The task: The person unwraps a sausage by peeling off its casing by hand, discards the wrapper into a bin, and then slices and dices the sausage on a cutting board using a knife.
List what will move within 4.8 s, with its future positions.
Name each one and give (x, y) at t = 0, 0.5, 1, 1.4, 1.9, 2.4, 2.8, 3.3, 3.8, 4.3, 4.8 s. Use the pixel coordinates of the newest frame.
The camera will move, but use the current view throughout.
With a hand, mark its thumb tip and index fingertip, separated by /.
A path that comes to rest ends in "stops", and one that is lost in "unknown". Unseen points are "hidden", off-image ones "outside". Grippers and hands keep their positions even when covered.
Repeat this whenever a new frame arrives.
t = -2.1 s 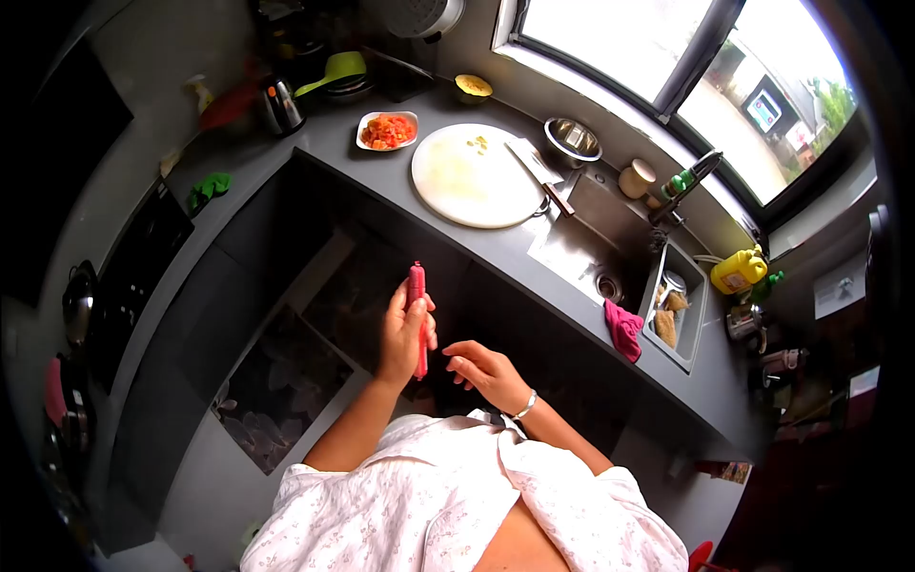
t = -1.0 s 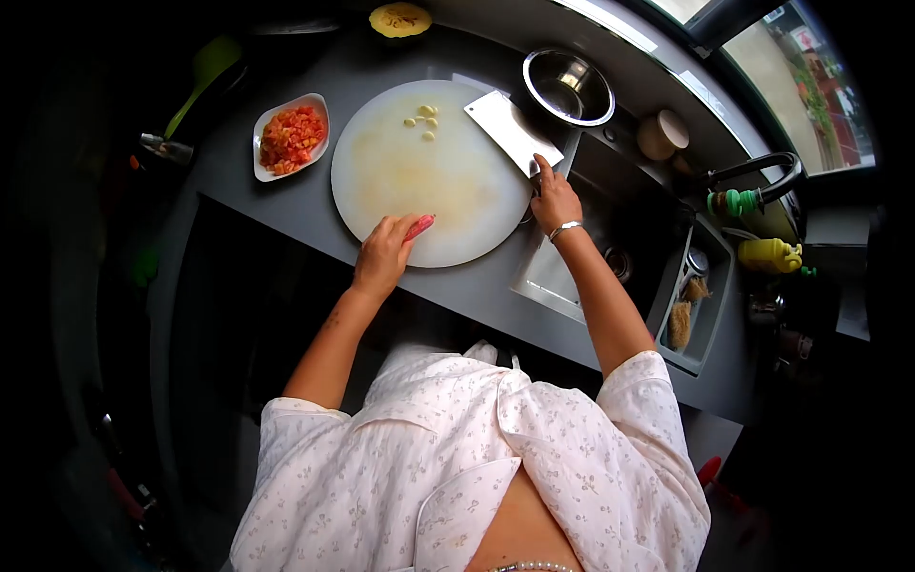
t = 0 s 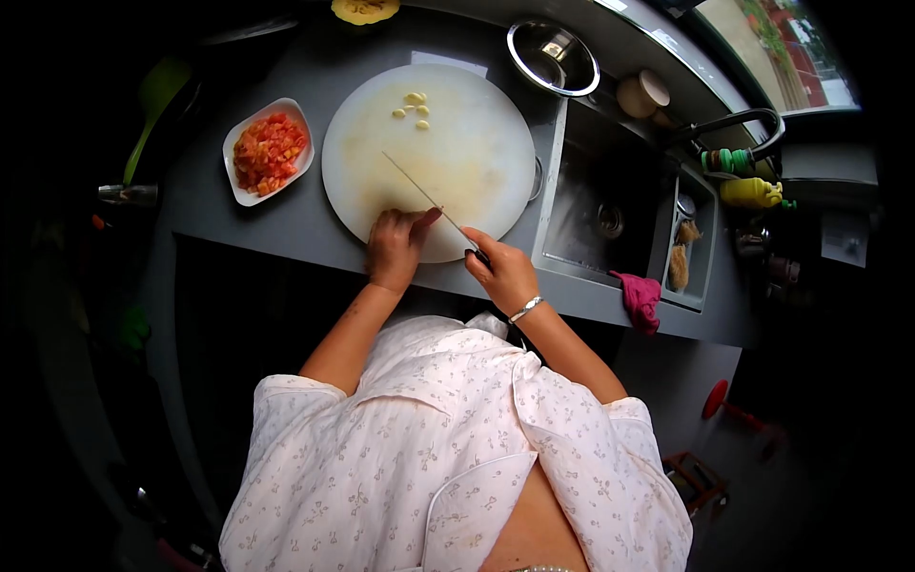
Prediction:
sausage: (423, 222) (425, 223) (425, 223) (423, 226) (424, 223) (426, 220) (463, 231) (461, 262) (442, 259) (443, 258) (362, 179)
red plastic sausage wrapper: (423, 222) (425, 223) (425, 223) (423, 226) (424, 223) (426, 220) (463, 231) (467, 264) (442, 259) (443, 258) (376, 190)
cleaver with wooden handle: (433, 204) (434, 211) (431, 210) (429, 210) (418, 195) (495, 161) stops
left hand: (425, 224)/(425, 214) (430, 226)/(430, 218) (428, 228)/(429, 217) (428, 228)/(427, 219) (428, 227)/(428, 219) (433, 231)/(429, 212) (462, 242)/(470, 220) (456, 271)/(472, 250) (434, 278)/(455, 255) (440, 251)/(443, 220) (312, 158)/(333, 108)

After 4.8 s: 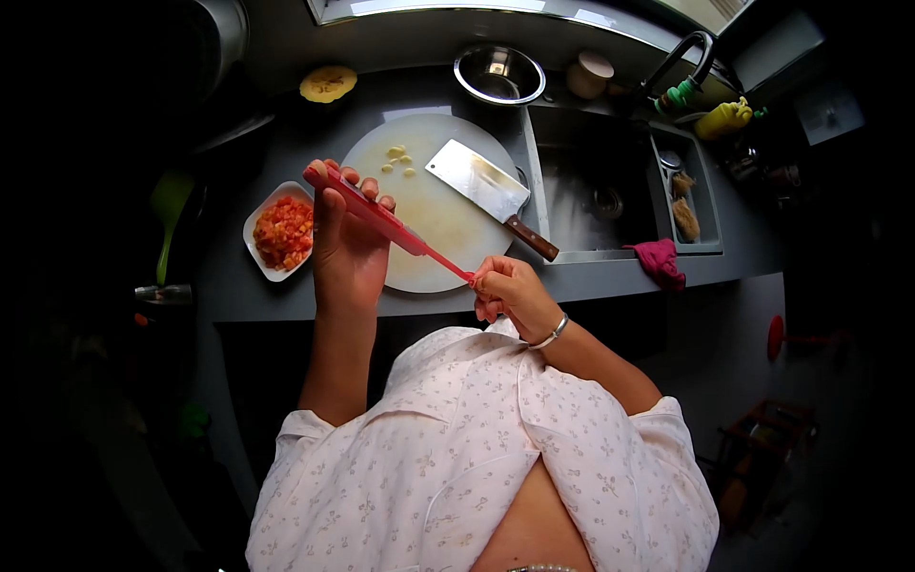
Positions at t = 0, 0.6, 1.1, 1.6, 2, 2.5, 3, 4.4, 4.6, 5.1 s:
sausage: (366, 210) (380, 196) (544, 250) (664, 317) (697, 324) (712, 338) (712, 327) (717, 328) stops
red plastic sausage wrapper: (380, 220) (390, 210) (541, 272) (662, 328) (694, 333) (709, 348) (710, 331) (711, 342) (711, 348) (714, 334)
left hand: (325, 200)/(330, 166) (329, 169)/(348, 140) (543, 224)/(547, 201) (667, 302)/(667, 279) (698, 329)/(701, 309) (713, 330)/(717, 310) (716, 331)/(714, 315) (720, 312)/(719, 306) (720, 313)/(719, 313) (723, 338)/(720, 321)
right hand: (475, 278)/(477, 286) (524, 269)/(512, 267) (591, 240)/(582, 230) (687, 300)/(678, 294) (710, 317)/(707, 316) (729, 325)/(725, 321) (725, 321)/(722, 322) (736, 319)/(725, 321) (738, 322)/(729, 326) (731, 326)/(733, 319)

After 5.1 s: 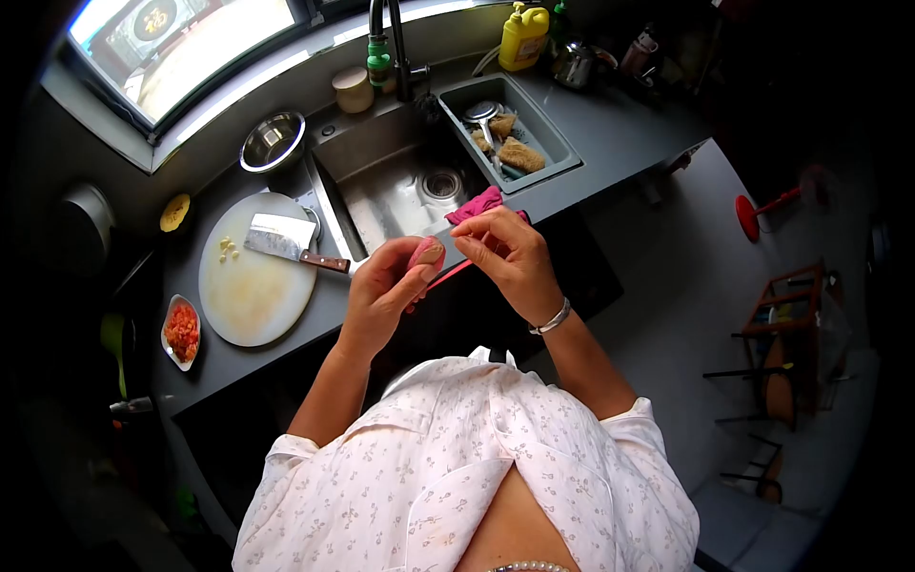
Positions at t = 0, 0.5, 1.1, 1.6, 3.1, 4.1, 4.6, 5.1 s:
sausage: (423, 265) (445, 292) (461, 313) (466, 319) (469, 265) (469, 218) (459, 221) (539, 213)
red plastic sausage wrapper: (422, 267) (445, 292) (457, 309) (464, 316) (467, 268) (466, 235) (464, 258) (543, 240)
left hand: (428, 267)/(430, 248) (446, 301)/(453, 281) (457, 328)/(461, 305) (467, 347)/(473, 314) (469, 306)/(481, 265) (468, 253)/(463, 227) (433, 225)/(466, 205) (532, 258)/(540, 216)
right hand: (461, 243)/(459, 234) (470, 288)/(473, 279) (487, 294)/(487, 293) (499, 280)/(487, 281) (500, 246)/(490, 258) (486, 235)/(490, 251) (482, 274)/(488, 290) (562, 256)/(576, 224)

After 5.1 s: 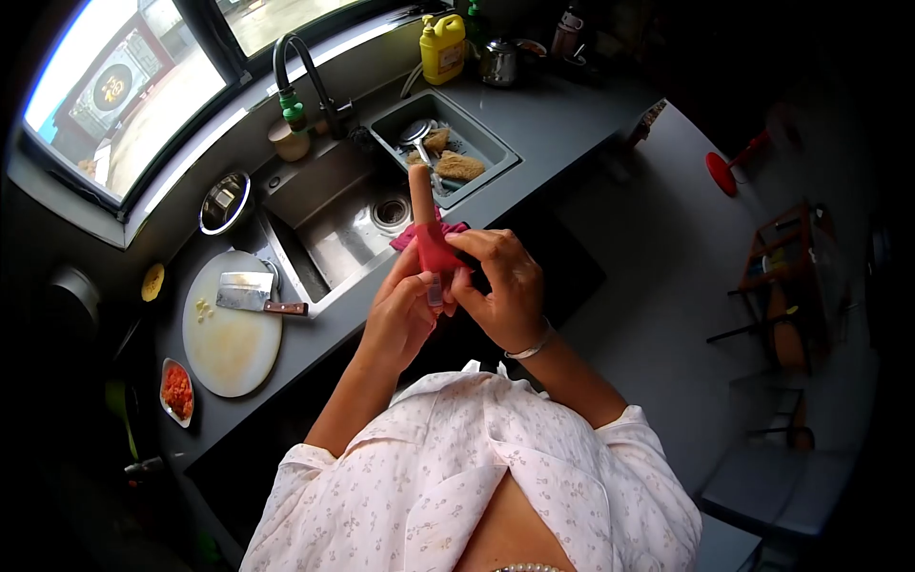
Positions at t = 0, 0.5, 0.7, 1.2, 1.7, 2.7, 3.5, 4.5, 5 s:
sausage: (426, 229) (515, 212) (561, 199) (577, 122) (611, 118) (761, 156) (762, 113) (780, 111) (777, 98)
red plastic sausage wrapper: (436, 255) (516, 238) (556, 222) (577, 146) (616, 146) (735, 165) (739, 127) (752, 127) (725, 100)
left hand: (425, 275)/(438, 230) (510, 247)/(516, 218) (552, 228)/(559, 208) (568, 131)/(590, 136) (612, 120)/(622, 136) (740, 171)/(731, 160) (740, 126)/(734, 127) (750, 126)/(747, 123) (728, 103)/(726, 104)
right hand: (460, 266)/(460, 232) (537, 251)/(541, 230) (574, 217)/(577, 210) (587, 142)/(593, 145) (620, 149)/(628, 154) (760, 147)/(758, 152) (762, 107)/(762, 112) (782, 107)/(780, 111) (783, 94)/(780, 98)

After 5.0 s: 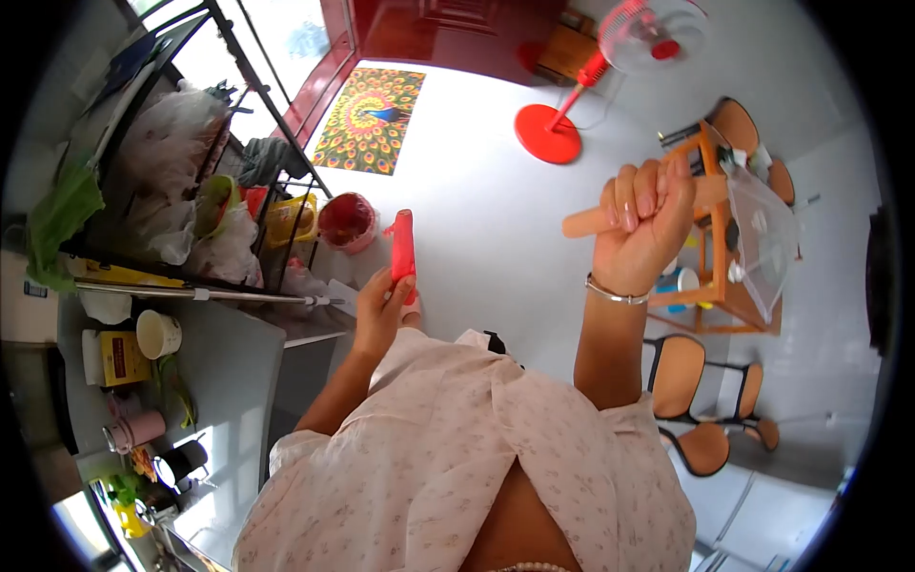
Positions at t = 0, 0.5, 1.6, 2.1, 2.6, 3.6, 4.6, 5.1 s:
sausage: (643, 207) (491, 110) (457, 96) (447, 104) (425, 137) (338, 571) outside outside
red plastic sausage wrapper: (403, 255) (329, 222) (320, 230) (327, 202) hidden hidden hidden hidden
left hand: (409, 278)/(408, 282) (325, 224)/(326, 216) (322, 235)/(319, 229) (331, 207)/(330, 215) (350, 254)/(353, 254) outside/(354, 570) outside outside
right hand: (688, 159)/(666, 199) (507, 82)/(507, 107) (471, 78)/(473, 94) (456, 90)/(460, 102) (421, 110)/(434, 130) outside outside outside

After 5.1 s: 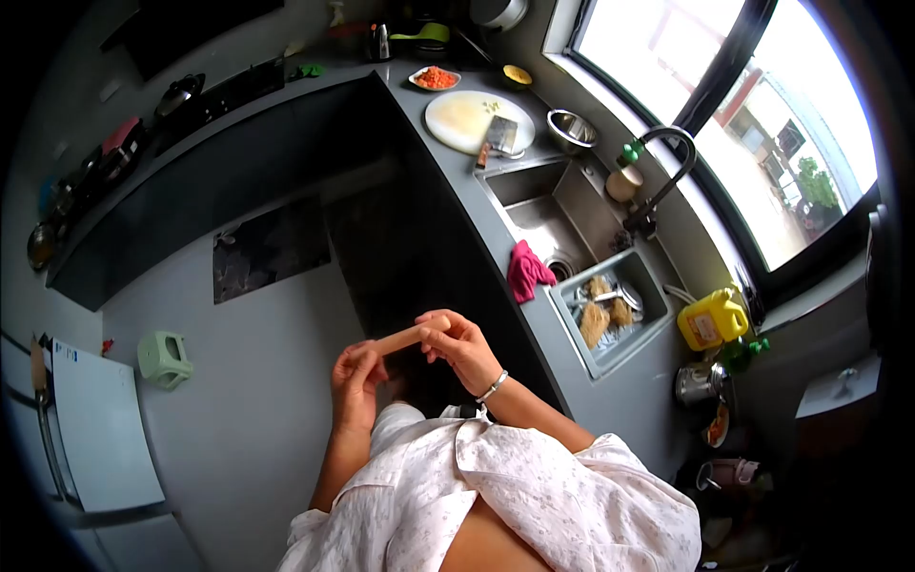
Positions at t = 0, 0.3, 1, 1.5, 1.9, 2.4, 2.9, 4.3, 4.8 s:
sausage: (400, 339) (345, 238) (396, 108) (461, 92) (464, 114) (462, 105) (461, 110) stops
cleaver with wooden handle: (497, 139) (497, 139) (497, 139) (501, 136) (503, 148) (505, 141) (478, 125) (468, 127) (465, 125)
left hand: (370, 351)/(370, 344) (322, 235)/(325, 226) (390, 100)/(390, 98) (458, 93)/(465, 89) (463, 118)/(470, 119) (447, 106)/(454, 104) (454, 113)/(462, 110) stops
right hand: (425, 330)/(418, 321) (373, 240)/(371, 238) (443, 118)/(437, 125) (491, 138)/(489, 141) (483, 144)/(497, 143) (487, 134)/(510, 126) (473, 113)/(479, 116) stops

